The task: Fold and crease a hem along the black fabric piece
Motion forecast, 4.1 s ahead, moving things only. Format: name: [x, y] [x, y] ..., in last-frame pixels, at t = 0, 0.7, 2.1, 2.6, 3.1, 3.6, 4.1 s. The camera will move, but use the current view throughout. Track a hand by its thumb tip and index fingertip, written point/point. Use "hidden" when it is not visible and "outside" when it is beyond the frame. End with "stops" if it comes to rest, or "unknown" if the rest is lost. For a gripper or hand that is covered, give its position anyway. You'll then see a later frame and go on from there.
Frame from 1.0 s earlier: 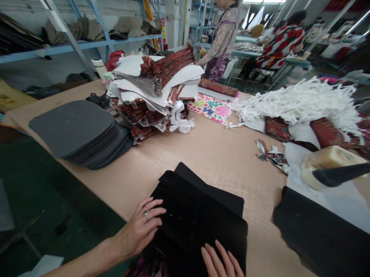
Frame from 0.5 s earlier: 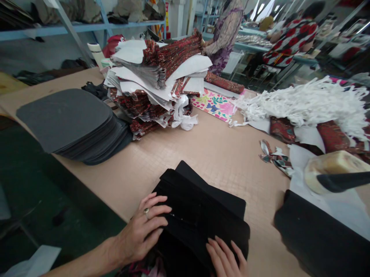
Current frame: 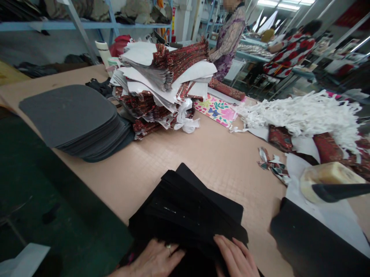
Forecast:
black fabric piece: [191, 223] [202, 215] [192, 240] [193, 252] [195, 248] [192, 234] [199, 220]
left hand: [167, 271]/[186, 252] [166, 238]/[194, 218] [142, 230]/[157, 219] [150, 276]/[165, 235] [154, 231]/[163, 226] outside/[194, 267] [179, 269]/[184, 257]
right hand: [225, 256]/[215, 240] [242, 196]/[237, 191] unknown

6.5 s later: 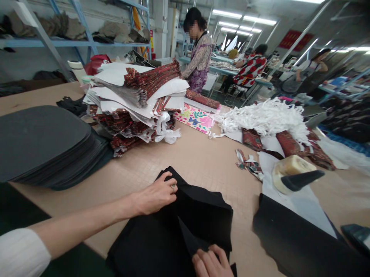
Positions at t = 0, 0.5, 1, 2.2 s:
black fabric piece: [182, 231] [176, 223] [177, 231] [185, 250]
left hand: [166, 202]/[169, 203] outside [179, 192]/[184, 196] [202, 229]/[196, 229]

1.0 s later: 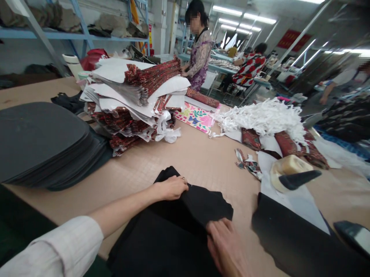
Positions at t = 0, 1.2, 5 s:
black fabric piece: [179, 231] [185, 242] [184, 214]
left hand: [180, 192]/[185, 196] [204, 229]/[198, 229] [173, 166]/[170, 164]
right hand: [212, 232]/[207, 235] outside [241, 220]/[239, 217]

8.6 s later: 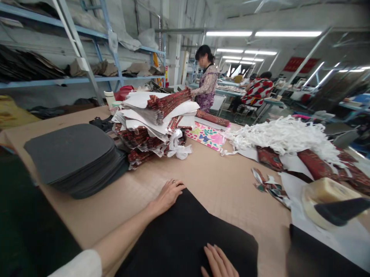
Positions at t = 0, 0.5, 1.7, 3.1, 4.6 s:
black fabric piece: [185, 239] [191, 230] [180, 221] [183, 222] [192, 236]
left hand: [181, 192]/[187, 188] [181, 186]/[186, 188] [180, 192]/[184, 182] [180, 188]/[184, 181] [196, 202]/[198, 205]

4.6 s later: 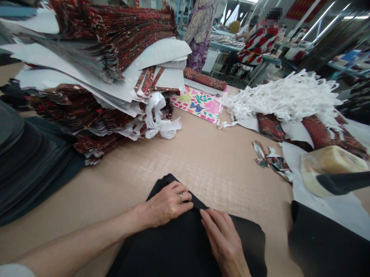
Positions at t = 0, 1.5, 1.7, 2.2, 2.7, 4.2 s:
black fabric piece: [185, 242] [170, 230] [172, 233] [185, 244] [175, 230] [162, 223]
left hand: [189, 206]/[192, 207] [161, 197]/[174, 191] [161, 197]/[174, 193] [196, 244]/[201, 212] [163, 191]/[170, 182] [165, 191]/[171, 178]
right hand: [210, 224]/[202, 212] [204, 221]/[189, 200] [207, 224]/[194, 205] [219, 238]/[206, 219] [203, 217]/[198, 204] [173, 192]/[170, 190]

